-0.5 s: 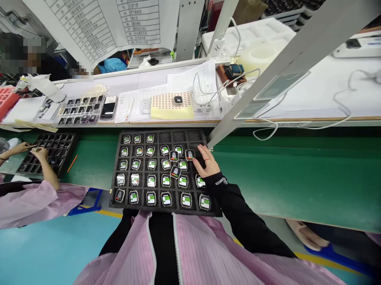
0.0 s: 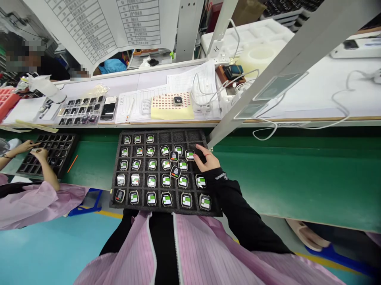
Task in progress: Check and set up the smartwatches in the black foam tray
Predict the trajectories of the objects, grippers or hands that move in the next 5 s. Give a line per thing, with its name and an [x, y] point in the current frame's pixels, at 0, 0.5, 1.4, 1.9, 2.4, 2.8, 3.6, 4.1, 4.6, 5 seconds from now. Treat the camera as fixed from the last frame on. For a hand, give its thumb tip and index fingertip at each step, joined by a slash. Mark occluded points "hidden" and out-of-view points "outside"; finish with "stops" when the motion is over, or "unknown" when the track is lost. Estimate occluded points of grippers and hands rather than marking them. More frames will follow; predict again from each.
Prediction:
smartwatch body: [190, 155] [197, 158] [199, 162] stops
smartwatch body: [174, 156] [174, 156] [174, 156] [173, 157] [175, 157] [197, 148] [198, 151] stops
smartwatch body: [120, 196] [120, 196] [120, 196] [120, 196] [120, 196] [120, 196] [120, 196] [120, 196] [122, 198] [135, 186]
left hand: [33, 147]/[44, 133] [31, 150]/[45, 134] [37, 148]/[54, 135] [41, 143]/[58, 138] [43, 139]/[53, 143] [20, 136]/[37, 142] unknown
right hand: [193, 156]/[194, 145] [193, 162]/[195, 150] [182, 163]/[179, 150] [179, 167]/[173, 156] [173, 161]/[171, 150] [196, 152]/[196, 137] [177, 177]/[174, 163] [178, 179]/[175, 167] [175, 178]/[172, 164] [180, 177]/[180, 162]

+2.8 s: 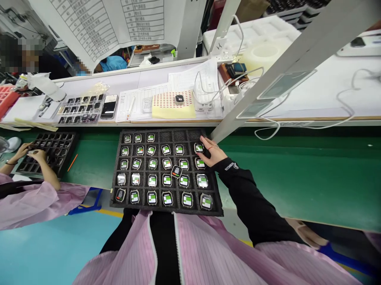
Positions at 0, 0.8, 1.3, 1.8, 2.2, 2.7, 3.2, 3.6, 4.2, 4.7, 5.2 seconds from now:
smartwatch body: [120, 195] [120, 195] [120, 195] [123, 197] [136, 185] [160, 173] stops
right hand: [198, 152]/[198, 137] [178, 176]/[175, 162] [179, 179]/[176, 167] [176, 178]/[174, 163] [182, 177]/[181, 162] [205, 180]/[207, 166] [201, 173]/[202, 161] [184, 180]/[182, 165] [189, 177]/[189, 164] [189, 177]/[188, 164] [186, 177]/[184, 163]

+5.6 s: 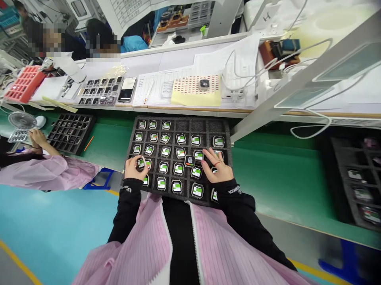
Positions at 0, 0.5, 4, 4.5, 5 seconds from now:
smartwatch body: [141, 164] [131, 177] stops
left hand: [146, 166]/[141, 156] [127, 172]/[118, 166] [119, 169]/[128, 169] [123, 171]/[125, 168] [120, 170]/[118, 168]
right hand: [202, 161]/[202, 150] [208, 154]/[209, 143] [231, 161]/[225, 164] [226, 160]/[223, 162] [199, 115]/[200, 106]

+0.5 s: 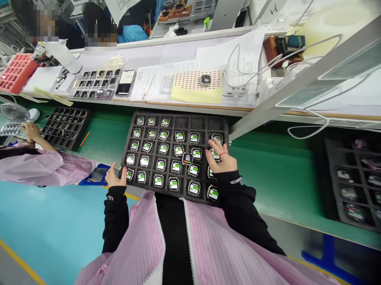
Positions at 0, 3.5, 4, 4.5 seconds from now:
left hand: [124, 169]/[115, 163] [117, 166]/[126, 165] [121, 168]/[122, 164] [118, 166]/[115, 164]
right hand: [207, 152]/[208, 141] [229, 159]/[223, 162] [224, 159]/[221, 160] [200, 112]/[201, 103]

